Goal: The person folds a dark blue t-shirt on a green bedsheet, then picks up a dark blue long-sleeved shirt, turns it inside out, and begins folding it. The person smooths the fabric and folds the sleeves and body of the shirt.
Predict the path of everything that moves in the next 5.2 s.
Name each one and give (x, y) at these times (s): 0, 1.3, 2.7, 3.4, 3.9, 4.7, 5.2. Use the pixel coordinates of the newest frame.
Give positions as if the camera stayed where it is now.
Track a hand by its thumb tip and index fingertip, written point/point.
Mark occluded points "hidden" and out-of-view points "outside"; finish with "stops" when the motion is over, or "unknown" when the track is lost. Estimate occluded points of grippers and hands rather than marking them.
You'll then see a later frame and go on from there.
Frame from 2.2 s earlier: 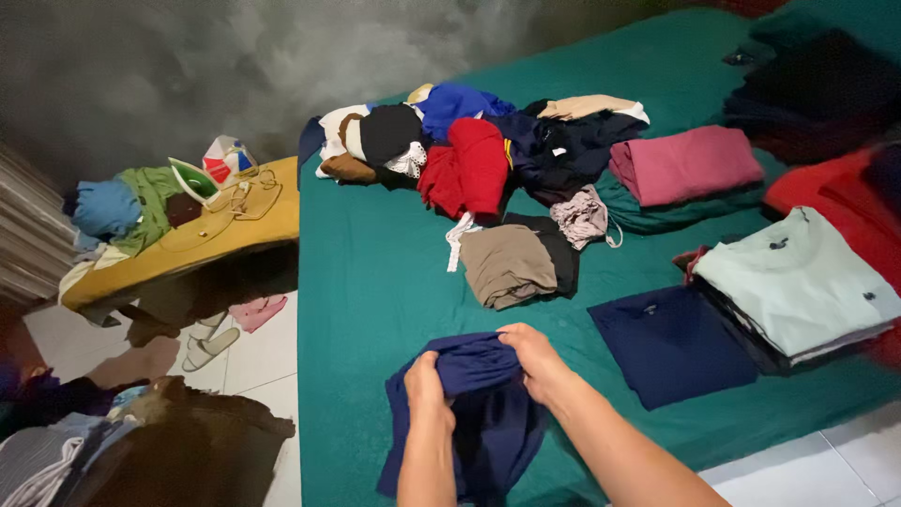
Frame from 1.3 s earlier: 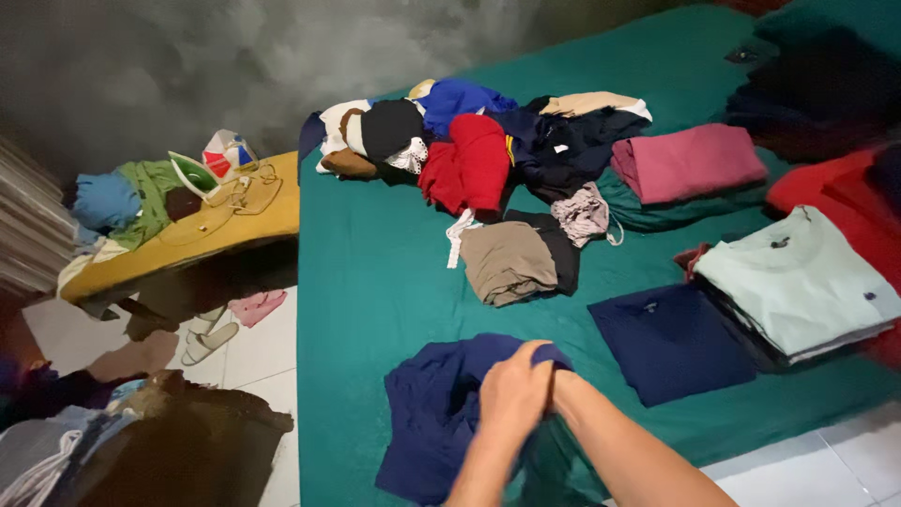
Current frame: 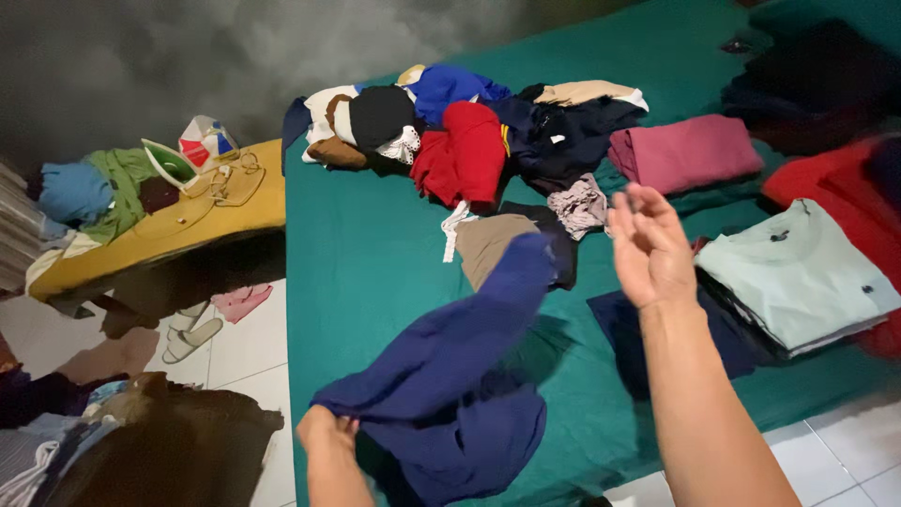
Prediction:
dark blue long-sleeved shirt: (443, 394) (448, 382) (465, 363) (474, 358) (465, 354) (482, 360) (475, 368)
left hand: (326, 408)/(326, 396) (319, 349)/(337, 349) (390, 295)/(407, 297) (482, 396)/(469, 365) (483, 379)/(476, 374) (502, 406)/(488, 357) (477, 367)/(483, 360)
right hand: (637, 223)/(644, 200) (590, 336)/(596, 329) (558, 349)/(556, 353) (497, 376)/(486, 379) (517, 353)/(504, 356) (499, 374)/(479, 384) (494, 356)/(491, 367)

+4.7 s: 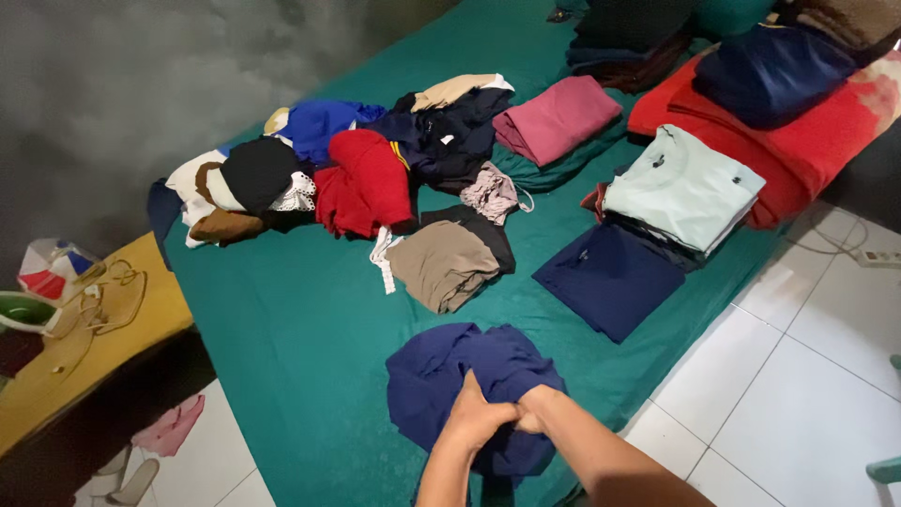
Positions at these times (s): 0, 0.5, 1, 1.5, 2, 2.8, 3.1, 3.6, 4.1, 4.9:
dark blue long-sleeved shirt: (472, 369) (469, 380) (473, 382) (472, 369) (466, 368) (489, 389) (474, 402) (458, 404) (453, 399) (442, 430)
left hand: (511, 403)/(477, 365) (475, 380)/(476, 369) (494, 396)/(464, 372) (473, 378)/(478, 371) (474, 370)/(473, 357) (522, 410)/(526, 397) (451, 388)/(450, 381) (390, 369)/(432, 362) (355, 393)/(371, 387) (428, 382)/(430, 384)
right hand: (490, 374)/(476, 391) (480, 360)/(479, 370) (483, 368)/(463, 389) (475, 366)/(467, 370) (472, 371)/(458, 374) (484, 386)/(468, 391) (461, 374)/(447, 378) (439, 378)/(429, 374) (465, 371)/(445, 349) (443, 385)/(432, 371)

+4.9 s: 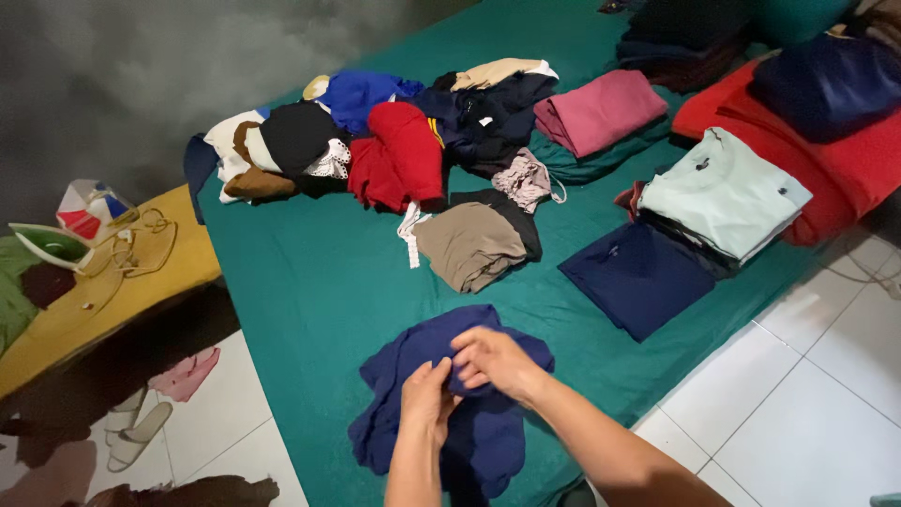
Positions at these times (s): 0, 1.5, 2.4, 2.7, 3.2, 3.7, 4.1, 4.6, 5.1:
left hand: (447, 354)/(448, 357) (424, 376)/(420, 394) (463, 426)/(468, 415) (472, 430)/(484, 419) (505, 423)/(485, 443) (473, 422)/(484, 427) (471, 440)/(481, 448) (464, 442)/(454, 450) (474, 413)/(481, 424)
right hand: (464, 357)/(454, 343) (493, 358)/(477, 350) (519, 390)/(526, 376) (509, 428)/(512, 412) (520, 400)/(524, 408) (532, 387)/(521, 409) (527, 380)/(517, 389) (546, 340)/(541, 345) (555, 336)/(547, 341)

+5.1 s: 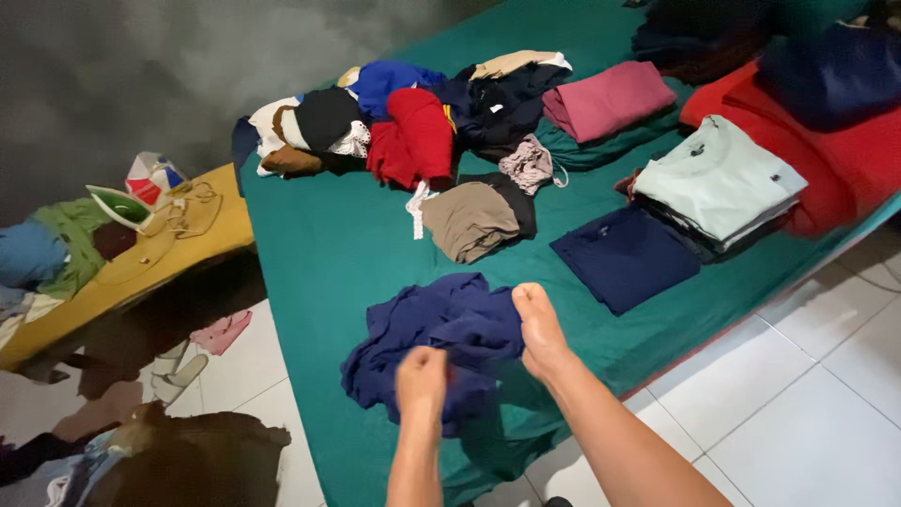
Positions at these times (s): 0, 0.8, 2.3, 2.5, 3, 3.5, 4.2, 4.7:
dark blue long-sleeved shirt: (439, 335) (435, 339) (443, 337) (440, 339) (442, 347) (436, 347) (415, 336) (459, 321)
left hand: (439, 347)/(446, 359) (413, 331)/(416, 340) (427, 337)/(413, 330) (496, 371)/(494, 362) (396, 397)/(401, 395) (364, 420)/(365, 424) (328, 313)/(331, 311) (379, 387)/(372, 383)
right hand: (519, 287)/(512, 292) (500, 304)/(500, 305) (529, 311)/(527, 315) (505, 343)/(499, 343) (519, 329)/(518, 319) (446, 308)/(448, 307) (494, 243)/(496, 239) (569, 307)/(574, 312)

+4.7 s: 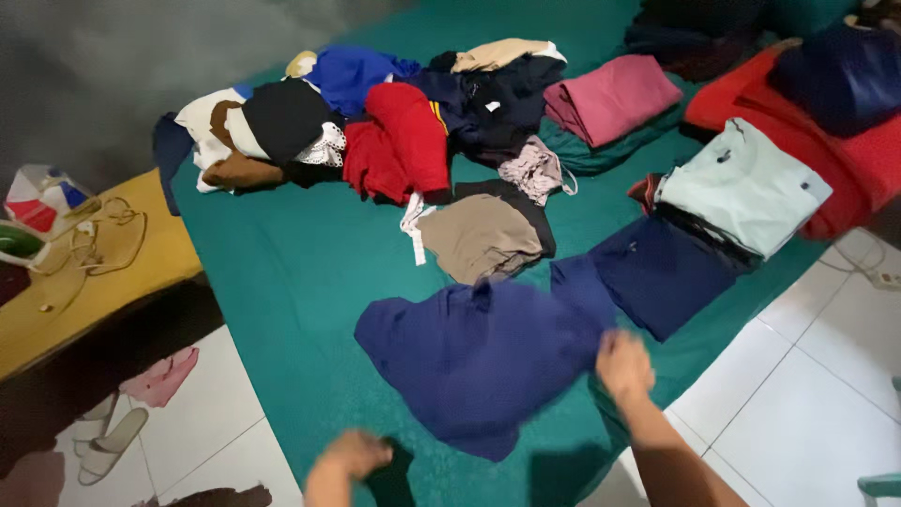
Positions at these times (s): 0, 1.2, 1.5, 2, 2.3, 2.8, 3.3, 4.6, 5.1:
dark blue long-sleeved shirt: (479, 359) (477, 358) (472, 363) (489, 373) (475, 395) stops
left hand: (396, 454)/(384, 448) (334, 350)/(344, 347) (415, 379)/(408, 381) (398, 442)/(387, 448) outside (437, 463)/(428, 454) (426, 463)/(419, 463) (464, 455)/(469, 453) (467, 467)/(467, 462)
right hand: (606, 335)/(609, 337) (528, 391)/(518, 368) (530, 411)/(520, 393) (547, 444)/(531, 434) outside/(510, 504) (483, 444)/(478, 435) (480, 441)/(484, 432) (479, 452)/(481, 452) (477, 457)/(475, 458)

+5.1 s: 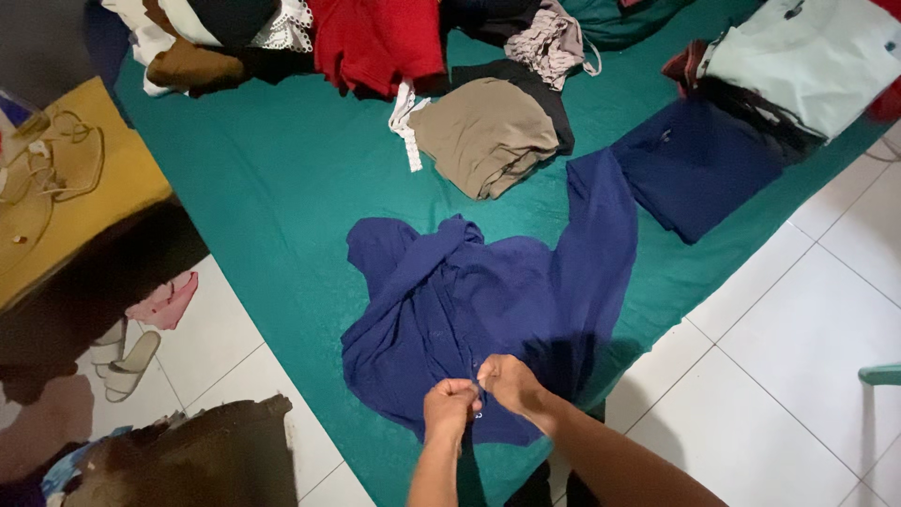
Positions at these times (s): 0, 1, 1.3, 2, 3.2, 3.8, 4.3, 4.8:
left hand: (473, 390)/(473, 386) (480, 377)/(480, 396) (478, 377)/(479, 394) (478, 376)/(474, 390) (478, 388)/(474, 396) (468, 399)/(466, 403) (462, 381)/(452, 381) (464, 381)/(458, 380)
right hand: (483, 380)/(481, 380) (494, 389)/(491, 376) (488, 389)/(490, 374) (491, 387)/(491, 375) (489, 382)/(493, 385) (491, 395)/(490, 394) (486, 361)/(481, 362) (478, 381)/(480, 375)

